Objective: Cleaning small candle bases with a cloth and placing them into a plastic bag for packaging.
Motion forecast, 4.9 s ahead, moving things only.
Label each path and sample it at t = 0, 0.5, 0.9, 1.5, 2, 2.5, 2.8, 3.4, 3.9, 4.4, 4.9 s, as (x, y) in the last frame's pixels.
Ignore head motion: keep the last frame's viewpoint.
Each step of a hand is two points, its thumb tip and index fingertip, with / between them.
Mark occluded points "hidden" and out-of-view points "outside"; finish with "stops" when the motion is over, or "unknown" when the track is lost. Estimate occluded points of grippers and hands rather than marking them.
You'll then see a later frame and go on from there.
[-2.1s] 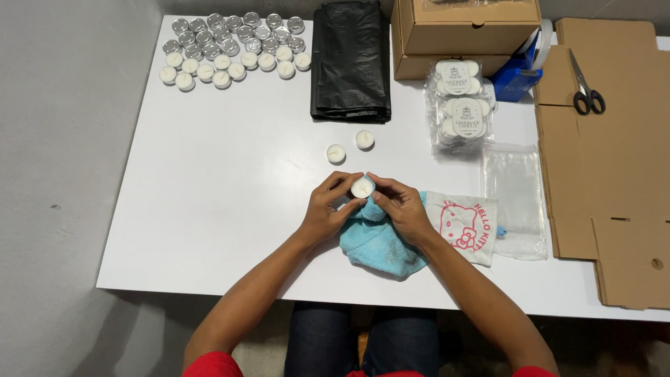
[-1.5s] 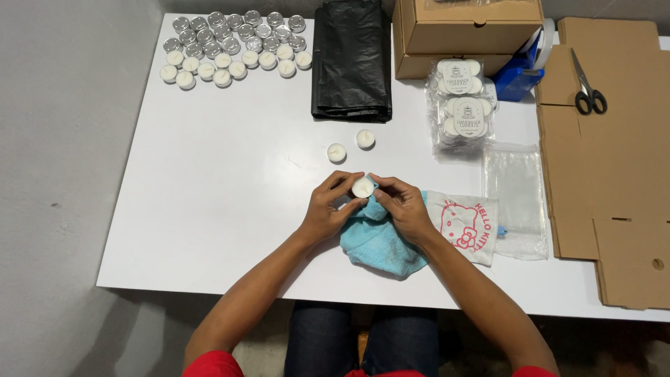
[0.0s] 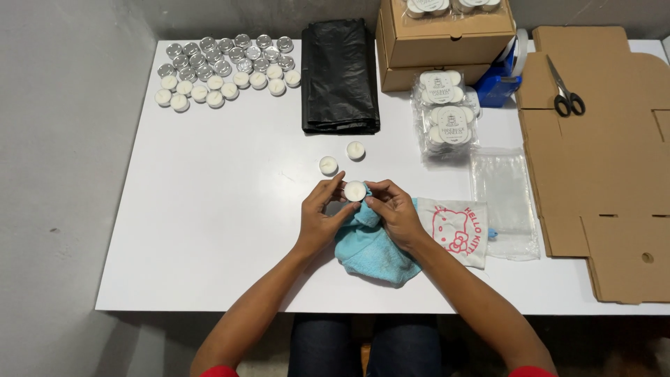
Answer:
white tealight candle: (355, 192) (358, 195) (357, 191) (356, 192) (358, 198) (357, 196) (343, 176) (352, 171) stops
white tealight candle: (276, 87) (276, 87) (276, 87) (276, 87) (276, 87) (276, 87) (276, 87) (276, 87) (276, 87) (275, 85) (320, 139)
left hand: (356, 203)/(342, 170) (359, 206)/(354, 178) (359, 205)/(351, 181) (357, 204)/(352, 181) (357, 209)/(355, 187) (356, 207)/(354, 186) (346, 186)/(335, 166) (353, 182)/(340, 167) (277, 125)/(268, 119) (285, 92)/(265, 89) (325, 152)/(313, 127)
right hand: (363, 198)/(364, 185) (373, 190)/(371, 177) (366, 197)/(363, 177) (364, 199)/(361, 181) (364, 207)/(361, 188) (366, 199)/(360, 183) (368, 194)/(365, 184) (366, 194)/(361, 185) (376, 193)/(377, 184) (371, 201)/(375, 196) (380, 190)/(381, 188)

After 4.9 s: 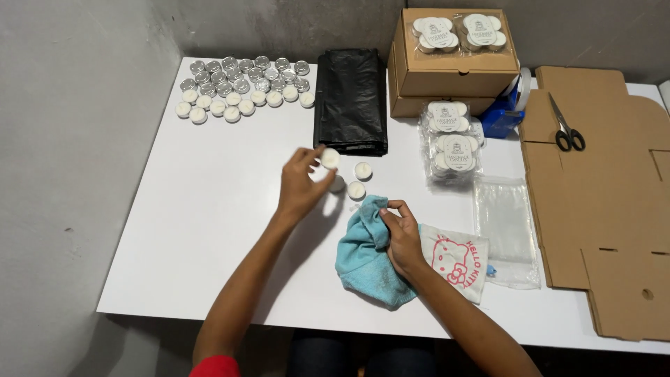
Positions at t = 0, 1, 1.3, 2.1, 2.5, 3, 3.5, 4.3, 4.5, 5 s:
white tealight candle: (330, 159) (359, 214) stops
left hand: (334, 171)/(324, 147) (361, 224)/(358, 200) (361, 225)/(357, 199) (362, 228)/(357, 203) stops
right hand: (384, 211)/(385, 209) (370, 217)/(368, 205) (367, 221)/(365, 204) (370, 221)/(369, 213) (367, 222)/(365, 207) (366, 223)/(364, 208) (368, 223)/(367, 212) (370, 223)/(368, 213) (365, 224)/(363, 207) (369, 223)/(368, 214)

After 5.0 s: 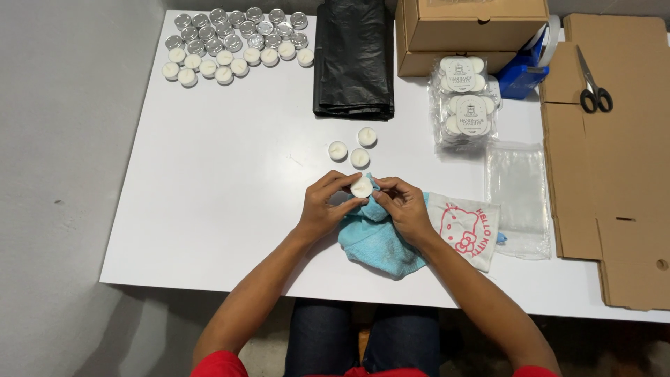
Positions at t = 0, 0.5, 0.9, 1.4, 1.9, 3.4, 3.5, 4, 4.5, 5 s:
right hand: (374, 191)/(373, 181) (373, 192)/(370, 179) (374, 191)/(372, 180) (370, 192)/(366, 177) (373, 192)/(371, 180) (373, 191)/(371, 168) (373, 192)/(371, 169) (376, 188)/(372, 167) (378, 188)/(375, 178) (376, 188)/(371, 168)

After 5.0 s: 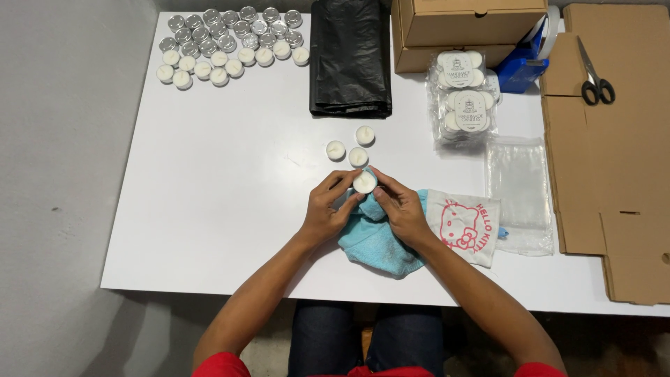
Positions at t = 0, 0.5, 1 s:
right hand: (374, 188)/(369, 167) (375, 188)/(374, 180) (373, 187)/(369, 173)

